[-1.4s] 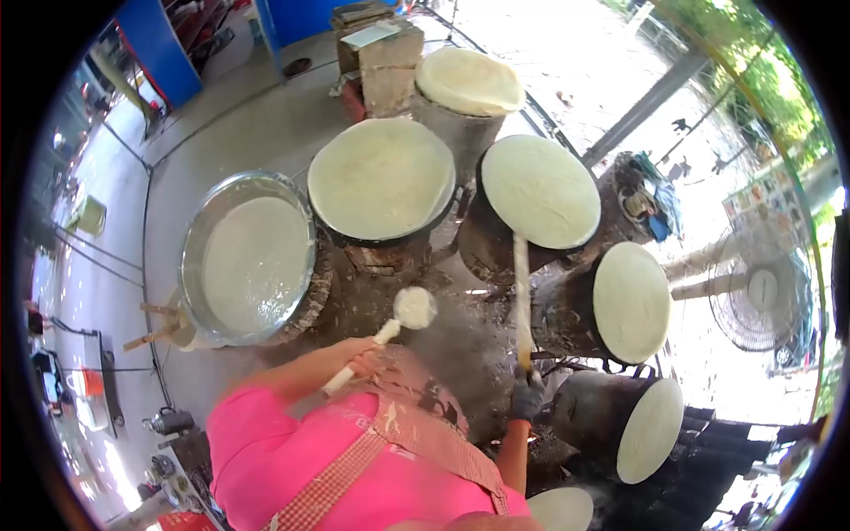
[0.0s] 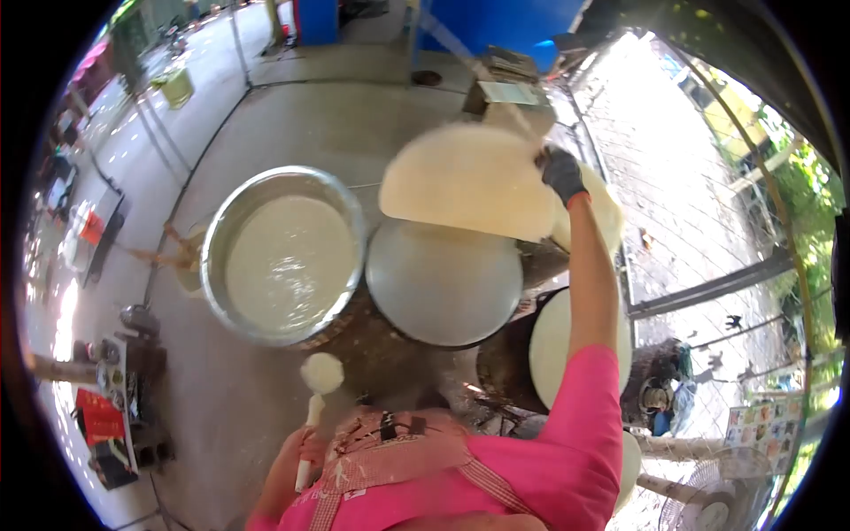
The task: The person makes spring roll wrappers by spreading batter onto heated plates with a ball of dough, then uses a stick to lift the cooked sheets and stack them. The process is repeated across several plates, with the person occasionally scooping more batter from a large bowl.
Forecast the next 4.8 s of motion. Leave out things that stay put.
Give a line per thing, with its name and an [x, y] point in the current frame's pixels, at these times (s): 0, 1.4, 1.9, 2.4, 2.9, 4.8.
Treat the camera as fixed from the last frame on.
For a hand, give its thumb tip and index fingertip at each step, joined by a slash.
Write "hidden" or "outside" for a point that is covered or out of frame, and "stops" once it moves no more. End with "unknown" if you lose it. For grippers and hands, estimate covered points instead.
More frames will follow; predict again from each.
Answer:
metal ladle with batter-coated handle: [316, 402] [260, 284] [224, 285] [71, 194] [206, 241] [338, 275]
long wooden spreading stick: [489, 82] [331, 253] [295, 313] [211, 147] [312, 289] [483, 290]
round cooked spring roll wrapper: [467, 183] [576, 206] stops
left hand: [309, 427]/[312, 433] [257, 314]/[262, 305] [220, 287]/[228, 291] [80, 248]/[81, 210] [200, 288]/[195, 293] [304, 317]/[311, 286]
right hand: [540, 160]/[545, 160] [377, 251]/[385, 250] [326, 339]/[338, 341] [273, 256]/[276, 247] [359, 362]/[360, 362] [475, 321]/[470, 328]

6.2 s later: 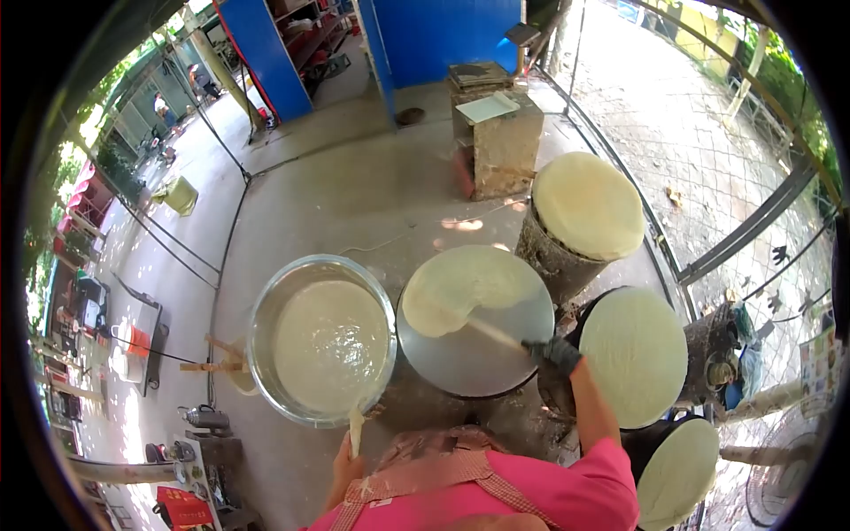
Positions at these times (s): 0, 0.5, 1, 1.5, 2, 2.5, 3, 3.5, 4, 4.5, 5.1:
metal ladle with batter-coated handle: [356, 418] [350, 436] [346, 448] [317, 454] [295, 475] [313, 476] [344, 469] [369, 465] [333, 458] [342, 435] [425, 384]
long wooden spreading stick: [489, 331] [487, 310] [471, 310] [513, 396] [462, 399] [443, 398] [520, 374] [540, 309] [497, 363] [505, 352] [485, 390]
left hand: [359, 454]/[349, 433] [359, 473]/[349, 451] [358, 483]/[346, 462] [314, 482]/[311, 460] [301, 506]/[295, 482] [310, 497]/[308, 509] [339, 485]/[333, 501] [365, 497]/[364, 484] [329, 484]/[331, 485] [330, 448]/[328, 462] [432, 394]/[427, 394]
right hand: [529, 338]/[522, 339] [522, 319]/[518, 325] [519, 323]/[522, 327] [527, 470]/[532, 466] [470, 463]/[474, 459] [470, 431]/[475, 427] [521, 423]/[524, 421] [550, 350]/[553, 353] [501, 410]/[494, 408] [526, 383]/[534, 386] [508, 433]/[513, 434]

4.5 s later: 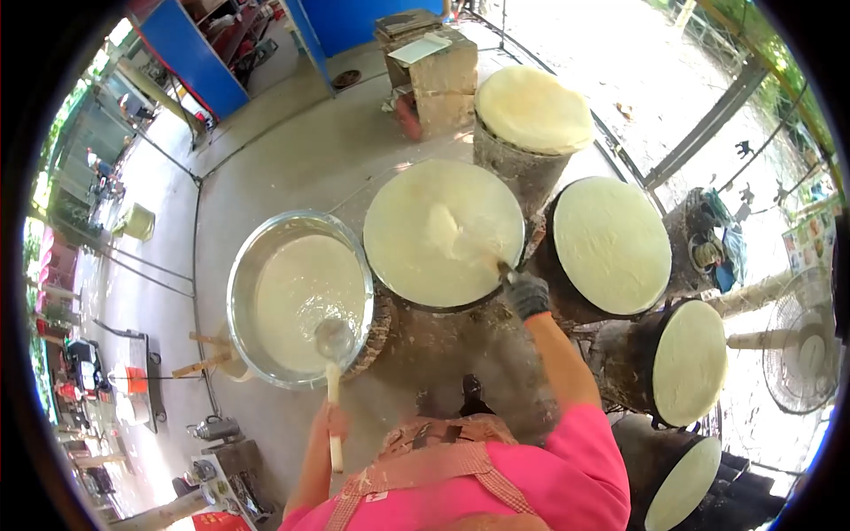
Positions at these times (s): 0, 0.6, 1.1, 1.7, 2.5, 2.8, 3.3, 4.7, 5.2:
metal ladle with batter-coated handle: [333, 376] [403, 290] [359, 354] [507, 429] [558, 425] [504, 441] [431, 419] [388, 351] [293, 359]
long wooden spreading stick: [478, 248] [468, 294] [434, 306] [652, 462] [639, 400] [648, 392] [682, 270] [560, 94] [319, 310]
round cooked spring roll wrapper: [689, 362] [689, 362] [689, 362] [689, 362] [690, 365] [696, 360] [725, 317] [536, 109] [536, 109]
left hand: [326, 394]/[326, 409] [412, 300]/[407, 302] [353, 372]/[364, 371] [492, 433]/[481, 446] [541, 436]/[539, 450] [493, 450]/[490, 467] [424, 432]/[426, 435] [389, 373]/[399, 372] [299, 359]/[303, 355]
right hand: [508, 275]/[517, 278] [503, 334]/[509, 336] [469, 383]/[482, 364] [635, 478]/[631, 481] [670, 434]/[678, 422] [702, 414]/[703, 405] [753, 293]/[754, 291] [566, 142]/[575, 143] [344, 290]/[351, 283]

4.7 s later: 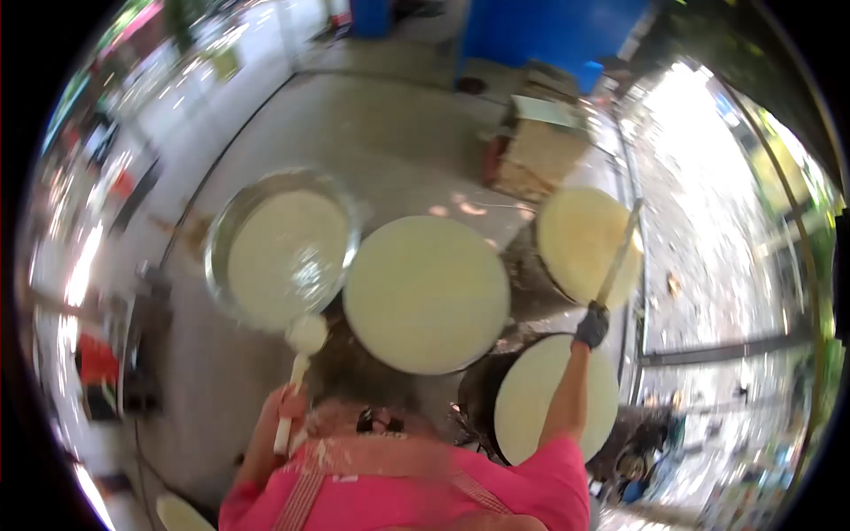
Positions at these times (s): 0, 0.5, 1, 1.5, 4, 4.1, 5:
metal ladle with batter-coated handle: [299, 368] [236, 298] [176, 253] [130, 203] [525, 515] [526, 512] [484, 528]
long wooden spreading stick: [619, 255] [279, 282] [254, 286] [224, 221] outside outside outside
left hand: [288, 384]/[295, 390] [241, 302]/[246, 301] [174, 252]/[177, 255] [124, 235]/[131, 219] [498, 513]/[526, 508] [496, 512]/[524, 506] [456, 529]/outside
right hand: [589, 301]/[596, 306] [306, 286]/[317, 285] [267, 325]/[281, 321] [256, 319]/[259, 314] outside outside outside

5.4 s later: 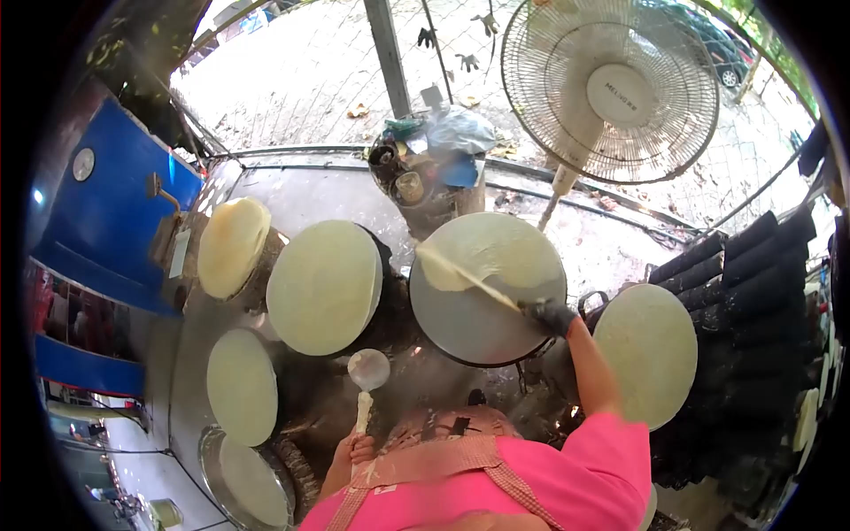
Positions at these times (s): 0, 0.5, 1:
metal ladle with batter-coated handle: [364, 405] [358, 422] [339, 435]
long wooden spreading stick: [473, 280] [470, 306] [499, 343]
left hand: [360, 436]/[370, 425] [356, 452]/[360, 449] [336, 461]/[342, 453]
right hand: [531, 311]/[526, 309] [536, 316]/[534, 315] [585, 351]/[585, 357]

